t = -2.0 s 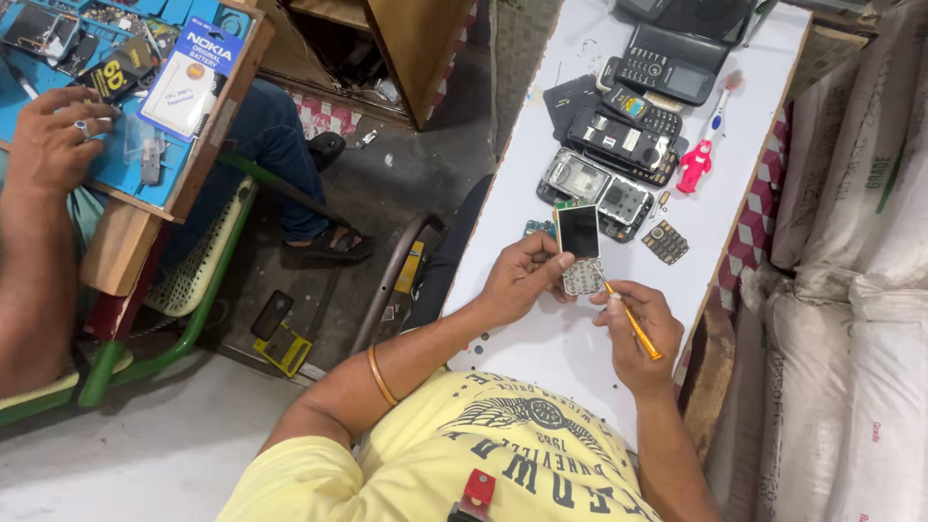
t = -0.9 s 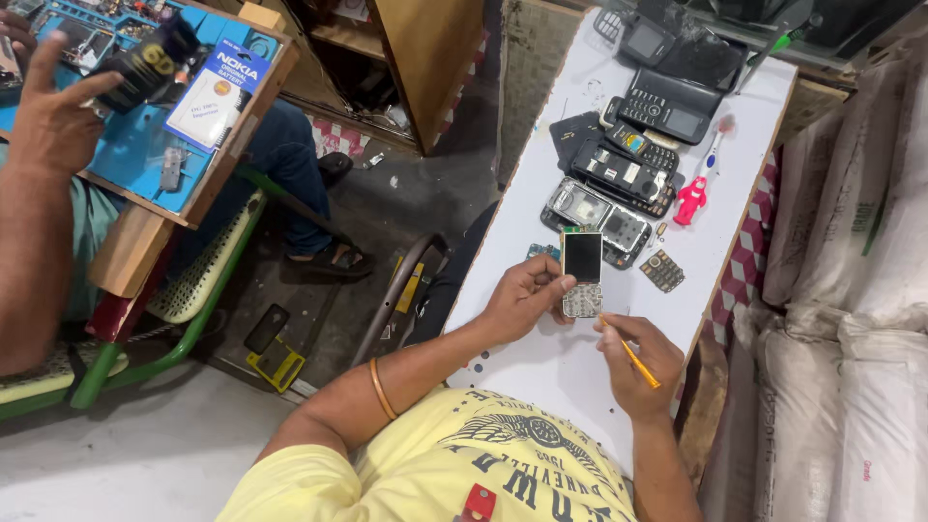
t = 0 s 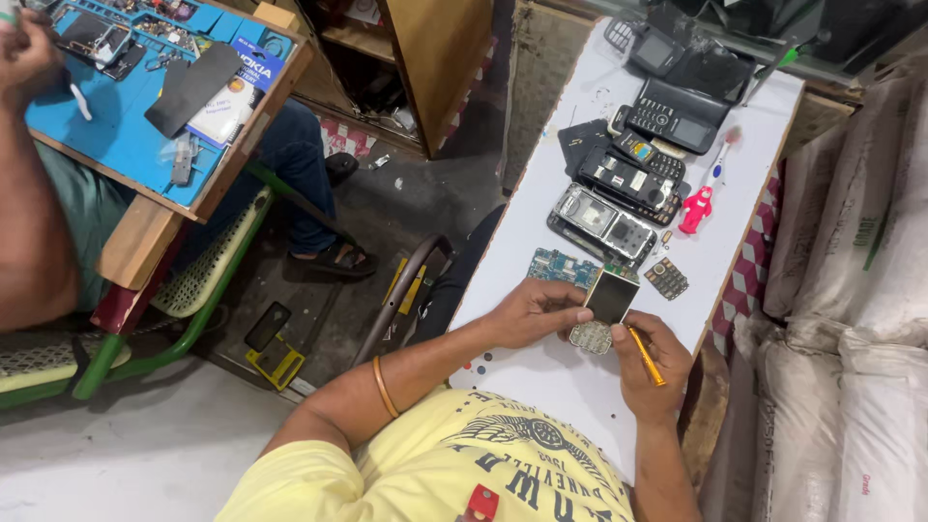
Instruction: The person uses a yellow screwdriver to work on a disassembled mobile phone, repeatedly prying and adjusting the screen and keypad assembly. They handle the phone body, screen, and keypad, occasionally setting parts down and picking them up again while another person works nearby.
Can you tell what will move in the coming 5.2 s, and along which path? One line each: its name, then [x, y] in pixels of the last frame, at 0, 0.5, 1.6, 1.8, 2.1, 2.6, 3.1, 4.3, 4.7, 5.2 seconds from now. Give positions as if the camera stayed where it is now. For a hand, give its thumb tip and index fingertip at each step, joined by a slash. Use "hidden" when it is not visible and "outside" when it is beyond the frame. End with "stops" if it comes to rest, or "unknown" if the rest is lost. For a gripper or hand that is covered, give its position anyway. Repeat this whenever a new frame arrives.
phone board with screen and keypad: [603, 309] [597, 313] [588, 281] [589, 285] [591, 287] [586, 285] [583, 280] stops
yellow screwdriver: [644, 352] [641, 354] [630, 357] [626, 357] [625, 354] [625, 358] [627, 364] [628, 352] [626, 356] [629, 367]
left hand: [583, 315]/[596, 312] [587, 326]/[592, 320] [578, 304]/[585, 289] [580, 308]/[589, 290] [582, 311]/[590, 291] [579, 306]/[586, 291] [577, 302]/[584, 287] [575, 298]/[583, 280] stops
right hand: [618, 330]/[623, 317] [612, 330]/[615, 324] [610, 336]/[614, 322] [604, 335]/[610, 321] [606, 332]/[610, 320] [605, 334]/[608, 323] [603, 338]/[607, 332] [610, 328]/[614, 318] [609, 329]/[611, 320] [609, 338]/[614, 332]

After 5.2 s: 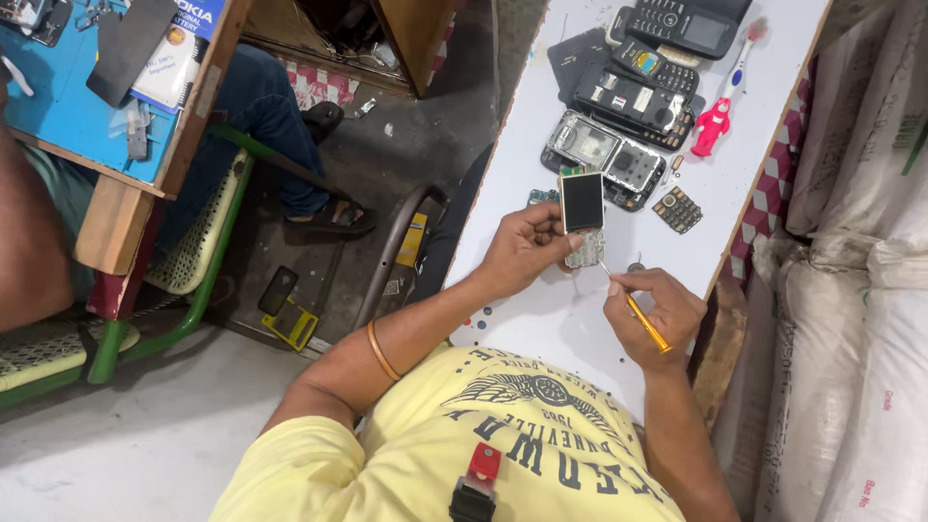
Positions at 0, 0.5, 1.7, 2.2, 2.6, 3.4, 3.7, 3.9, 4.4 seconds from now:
phone board with screen and keypad: [583, 219] [588, 213] [599, 216] [596, 216] [593, 214] [597, 236] [606, 251] stops
yellow screwdriver: [638, 312] [627, 304] [621, 296] [617, 299] [629, 312] [643, 295] [646, 301] stops
left hand: [576, 240]/[582, 220] [575, 226]/[591, 216] [579, 224]/[599, 223] [577, 222]/[598, 217] [576, 222]/[596, 216] [574, 242]/[592, 241] [582, 258]/[602, 252] [583, 259]/[604, 242] [583, 266]/[596, 247]
right hand: [616, 282]/[622, 275] [607, 281]/[617, 269] [599, 276]/[608, 262] [595, 276]/[602, 267] [607, 286]/[615, 282] [616, 270]/[621, 256] [617, 274]/[619, 266] [620, 275]/[620, 271] [617, 276]/[618, 273]

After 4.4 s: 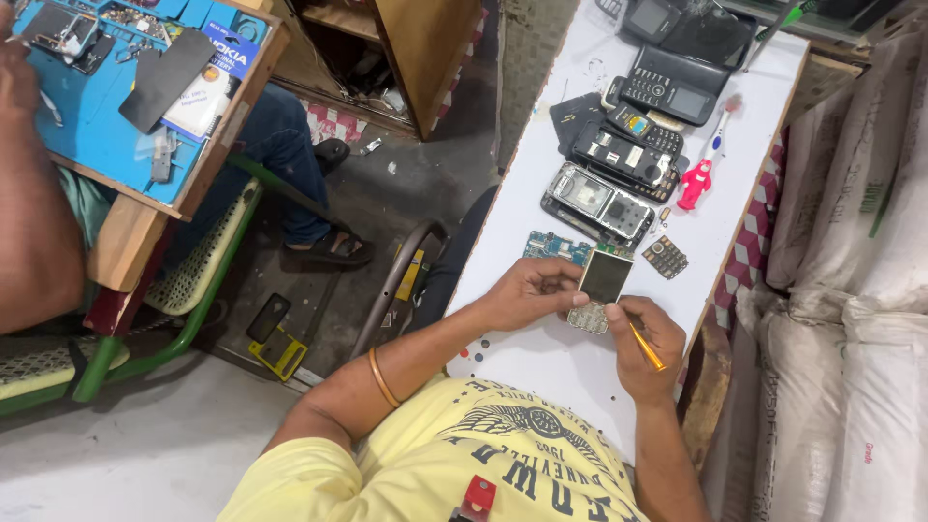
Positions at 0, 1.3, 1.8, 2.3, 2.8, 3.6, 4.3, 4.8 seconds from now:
phone board with screen and keypad: [600, 289] [600, 290] [600, 291] [598, 292] [598, 293] [587, 297] [572, 265] [575, 268]
left hand: [579, 300]/[592, 282] [582, 299]/[588, 290] [583, 301]/[586, 293] [582, 302]/[587, 291] [581, 294]/[594, 279] [582, 301]/[597, 287] [569, 265]/[581, 257] [575, 269]/[585, 260]
right hand: [611, 310]/[612, 308] [610, 311]/[612, 308] [609, 311]/[611, 311] [609, 313]/[613, 313] [610, 312]/[613, 310] [604, 314]/[607, 310] [640, 323]/[624, 302] [617, 317]/[621, 307]

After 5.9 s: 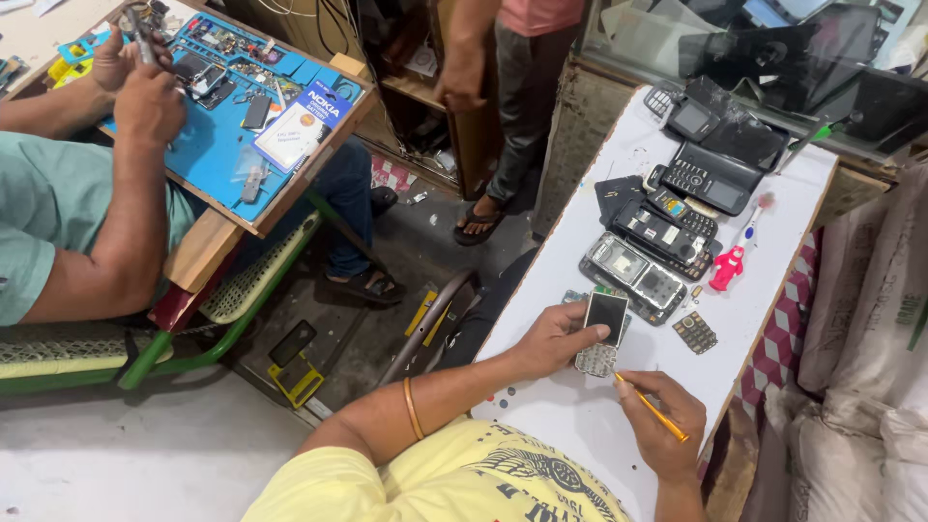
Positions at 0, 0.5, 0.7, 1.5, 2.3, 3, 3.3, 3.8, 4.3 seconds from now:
phone board with screen and keypad: [602, 332] [601, 334] [602, 335] [604, 332] [644, 356] [649, 355] [645, 347] [619, 357] [618, 357]
yellow screwdriver: [651, 407] [648, 404] [648, 409] [704, 408] [690, 401] [690, 403] [685, 395] [660, 396] [659, 392]
left hand: [602, 332]/[617, 323] [602, 333]/[616, 324] [604, 334]/[617, 327] [605, 332]/[617, 325] [619, 376]/[625, 365] [620, 374]/[622, 367] [618, 363]/[621, 359] [614, 364]/[615, 354] [615, 362]/[631, 339]
right hand: [623, 387]/[623, 374] [621, 388]/[619, 374] [617, 394]/[614, 380] [683, 376]/[677, 363] [653, 376]/[663, 359] [655, 375]/[668, 359] [651, 368]/[662, 352] [622, 382]/[625, 359] [627, 378]/[628, 356]

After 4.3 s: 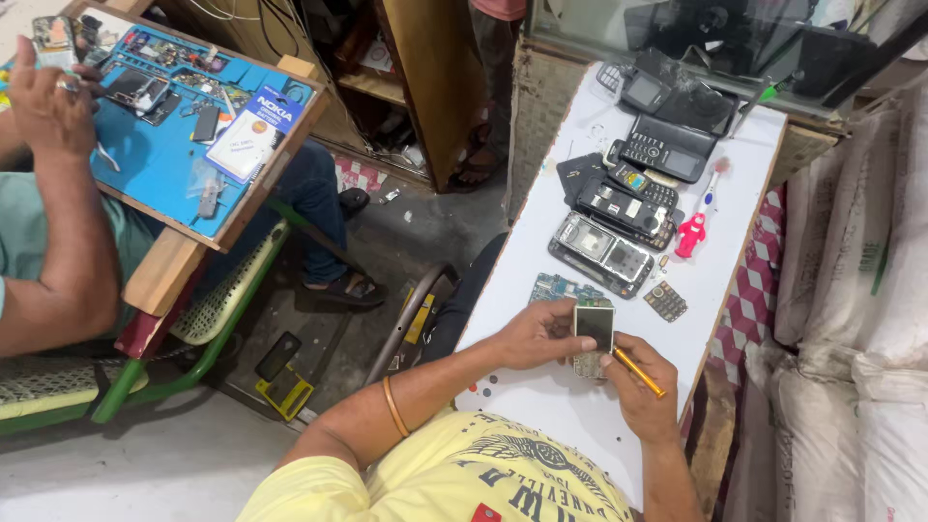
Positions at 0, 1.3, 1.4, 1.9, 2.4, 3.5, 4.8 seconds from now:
phone board with screen and keypad: [593, 339] [598, 337] [598, 339] [599, 333] [608, 326] [602, 332] [594, 335]
left hand: [590, 345]/[604, 321] [591, 346]/[599, 332] [590, 346]/[598, 333] [590, 342]/[601, 327] [583, 344]/[599, 304] [582, 346]/[590, 329] [589, 346]/[588, 336]

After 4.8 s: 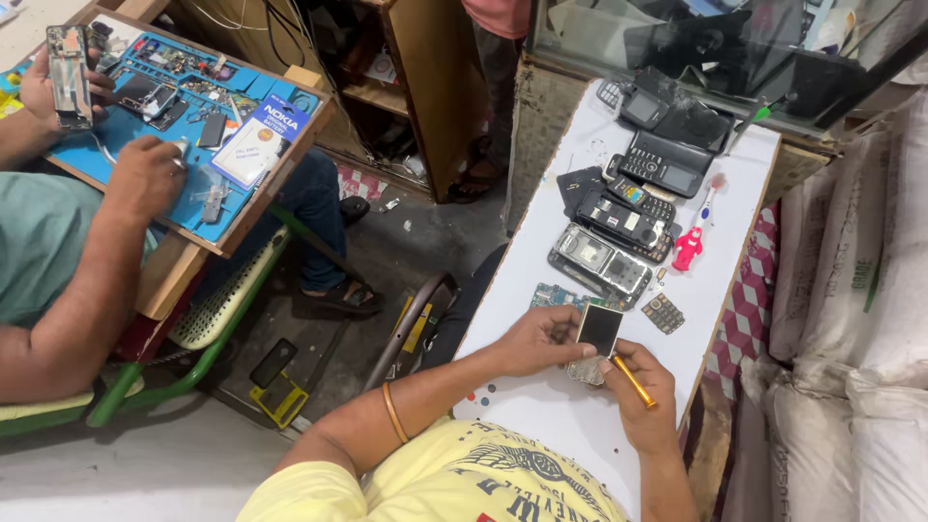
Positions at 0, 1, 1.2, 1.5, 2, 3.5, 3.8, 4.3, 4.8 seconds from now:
left hand: [589, 353]/[588, 343] [590, 352]/[595, 342] [590, 358]/[603, 330] [585, 347]/[600, 313] [585, 345]/[597, 318] [586, 356]/[596, 338] stops

